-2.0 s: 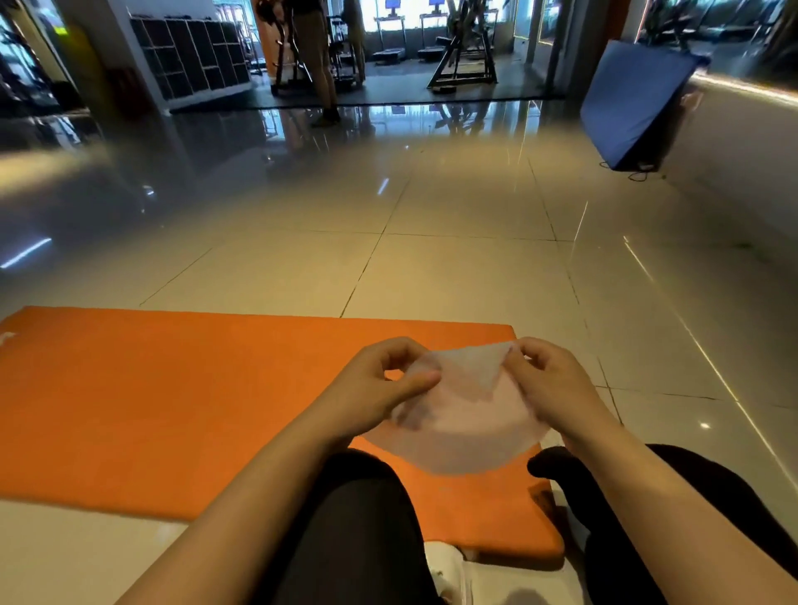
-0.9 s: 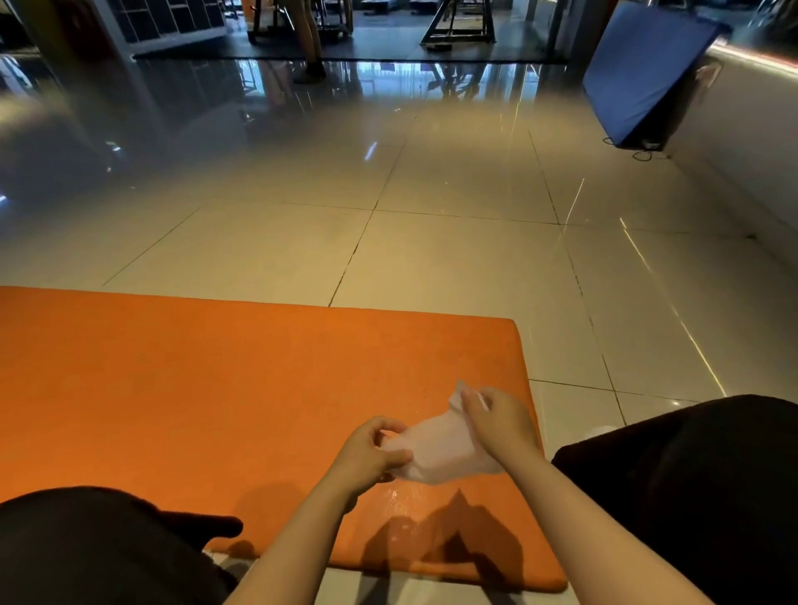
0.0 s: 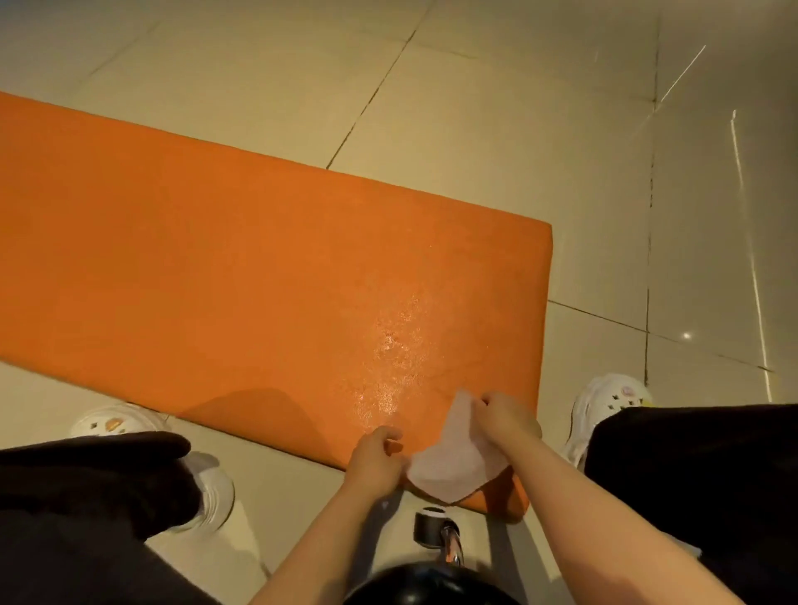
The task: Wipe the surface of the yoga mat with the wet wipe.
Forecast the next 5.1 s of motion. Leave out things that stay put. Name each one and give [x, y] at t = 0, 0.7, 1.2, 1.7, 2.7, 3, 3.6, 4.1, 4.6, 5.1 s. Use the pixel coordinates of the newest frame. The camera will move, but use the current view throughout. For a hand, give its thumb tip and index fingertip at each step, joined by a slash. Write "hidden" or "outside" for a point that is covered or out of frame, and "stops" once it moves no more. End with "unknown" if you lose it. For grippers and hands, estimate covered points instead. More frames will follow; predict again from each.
white wet wipe: [456, 455] [491, 405] [409, 380] [442, 439] [498, 432] [472, 407] [484, 322] [520, 270] [432, 242] [483, 217]
left hand: [402, 463]/[399, 438] [377, 455]/[355, 366] [381, 459]/[358, 364] [382, 457]/[359, 362] [383, 455]/[358, 360] [382, 455]/[355, 361] [378, 305]/[365, 289] [375, 315]/[360, 298] [374, 311]/[356, 298] [375, 318]/[359, 299]
right hand: [478, 396]/[478, 413] [467, 395]/[489, 377] [378, 384]/[390, 354] [405, 448]/[425, 426] [471, 422]/[493, 408] [442, 394]/[462, 373] [457, 315]/[474, 295] [504, 262]/[528, 250] [409, 243]/[416, 220] [463, 209]/[477, 194]

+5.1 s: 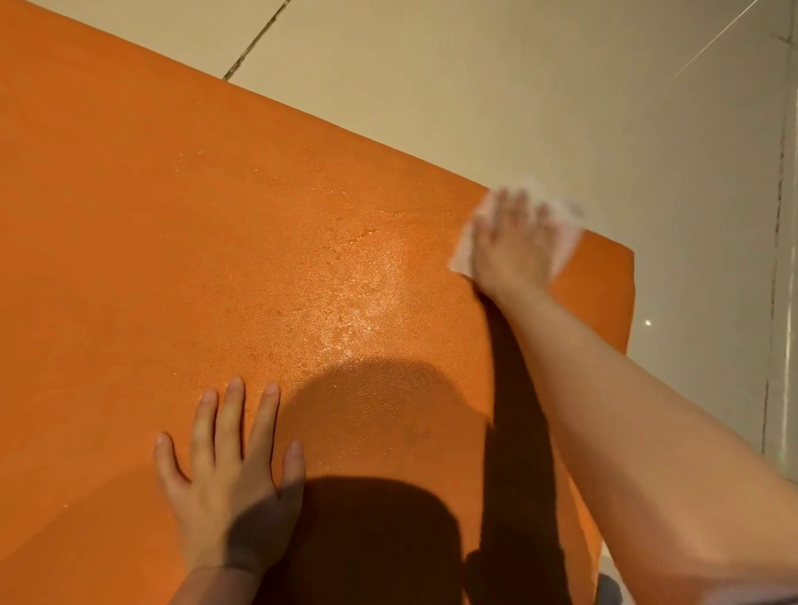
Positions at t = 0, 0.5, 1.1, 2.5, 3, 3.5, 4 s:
white wet wipe: [517, 234] [597, 281] [503, 291] [395, 472] [497, 556] outside outside
left hand: [289, 440]/[264, 389] [286, 440]/[261, 388] [283, 435]/[259, 385] [321, 438]/[277, 370] [328, 440]/[280, 368] [333, 439]/[285, 365] outside/[222, 543]
right hand: [483, 216]/[512, 188] [592, 261]/[622, 243] [479, 284]/[504, 249] [335, 486]/[364, 427] [440, 532]/[490, 489] outside/[579, 593] outside/[339, 601]

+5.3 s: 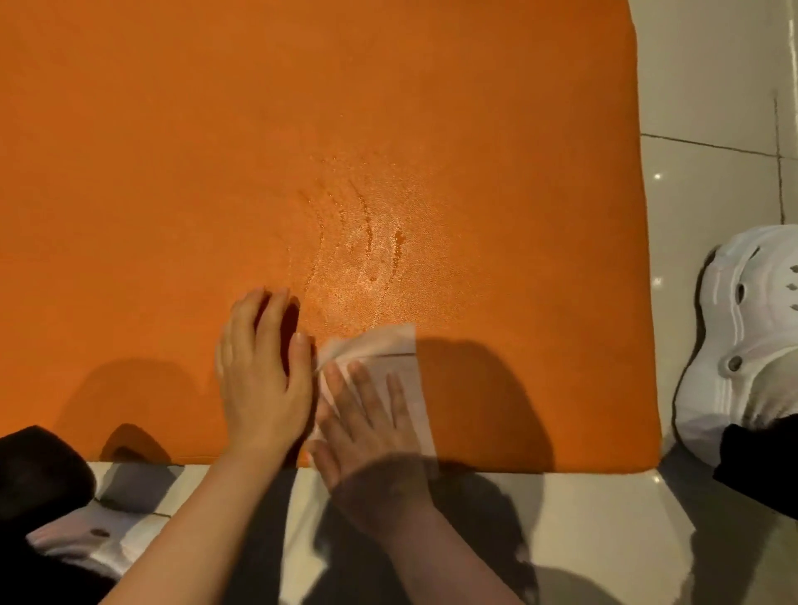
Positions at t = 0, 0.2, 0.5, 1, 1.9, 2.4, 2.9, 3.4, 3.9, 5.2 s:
white wet wipe: [374, 399] [405, 376] [463, 327] [511, 244] [391, 125] [471, 20] outside [330, 103] [478, 115] [510, 389]
left hand: [295, 327]/[276, 288] [251, 271]/[221, 233] [255, 267]/[234, 235] [249, 271]/[232, 239] [250, 275]/[230, 250] [255, 278]/[233, 247] [258, 279]/[235, 242] [255, 278]/[233, 250] [253, 279]/[233, 249] [221, 394]/[195, 349]
right hand: [320, 435]/[327, 384] [359, 383]/[376, 327] [412, 319]/[448, 283] [465, 236]/[492, 200] [340, 135]/[347, 101] [428, 7]/outside outside [281, 121]/[282, 70] [419, 114]/[452, 81] [460, 397]/[507, 355]

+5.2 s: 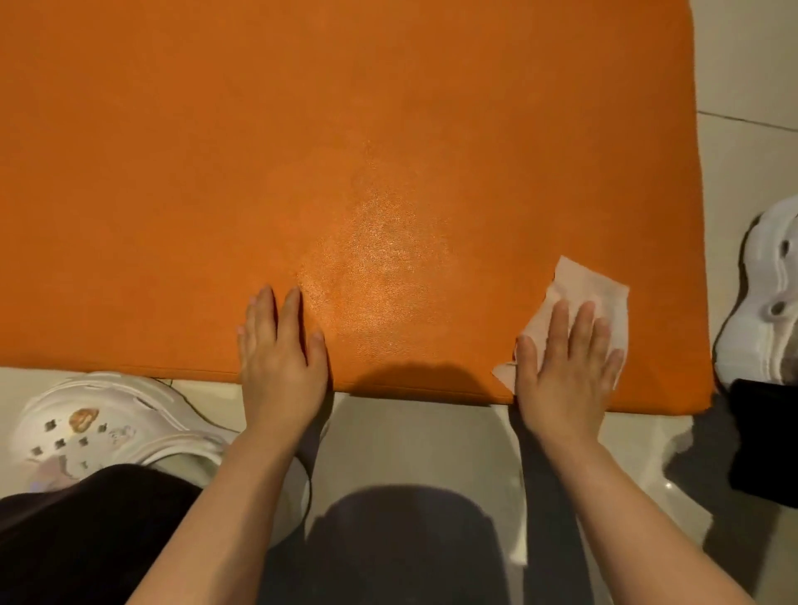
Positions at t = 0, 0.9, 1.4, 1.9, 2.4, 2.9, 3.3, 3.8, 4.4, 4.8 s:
white wet wipe: [574, 331] [556, 408] hidden hidden hidden outside [716, 460] [592, 346] [648, 327] [568, 360]
left hand: [312, 328]/[289, 288] [441, 404]/[439, 344] unknown
right hand: [527, 337]/[568, 304] [532, 354]/[526, 379] unknown

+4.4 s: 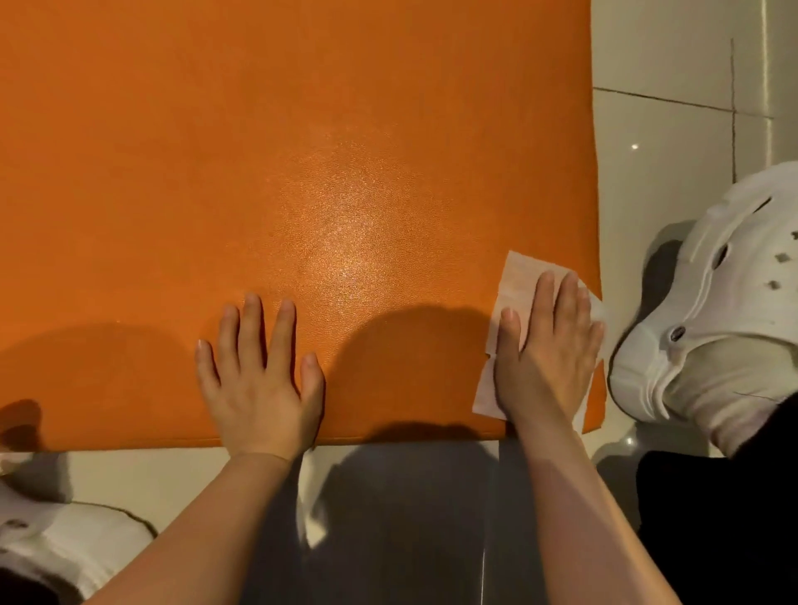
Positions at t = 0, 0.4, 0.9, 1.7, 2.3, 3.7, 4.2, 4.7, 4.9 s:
white wet wipe: [540, 342] [453, 385] [455, 383] [500, 362] [420, 311] [425, 212] [421, 203] [538, 76] [406, 93]
left hand: [301, 350]/[275, 300] [302, 353]/[274, 303] [299, 353]/[273, 304] [300, 349]/[276, 299] [299, 345]/[276, 306] [271, 211]/[236, 170] [271, 210]/[235, 167] [273, 212]/[237, 176] [270, 211]/[234, 175]
right hand: [512, 312]/[551, 275] [396, 382]/[423, 337] [425, 365]/[448, 323] [442, 362]/[467, 306] [357, 306]/[363, 250] [364, 197]/[385, 159] [362, 206]/[375, 155] [486, 57]/[522, 23] [345, 98]/[345, 55]

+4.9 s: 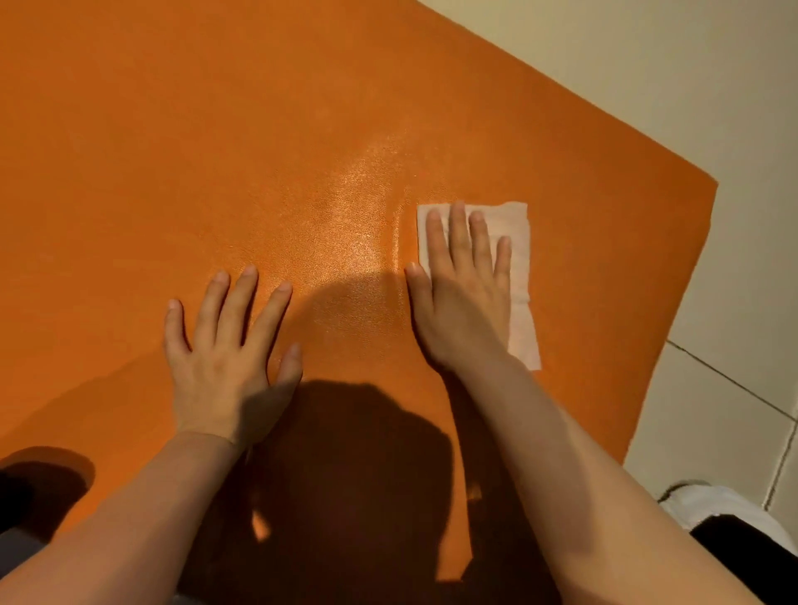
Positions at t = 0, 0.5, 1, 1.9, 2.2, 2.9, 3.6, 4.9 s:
white wet wipe: [479, 282] [618, 258] [662, 196] [609, 160] [390, 95] [333, 165] [369, 231] [469, 380]
left hand: [290, 339]/[274, 283] [291, 338]/[274, 283] [289, 338]/[272, 284] [288, 338]/[274, 281] [289, 341]/[278, 283] [293, 332]/[278, 287] [289, 343]/[279, 284] [131, 355]/[131, 301]
right hand: [416, 264]/[437, 214] [575, 223]/[613, 198] [641, 165]/[669, 144] [574, 116]/[612, 102] [321, 82]/[344, 32] [276, 184]/[285, 122] [317, 221]/[341, 171] [427, 342]/[475, 319]

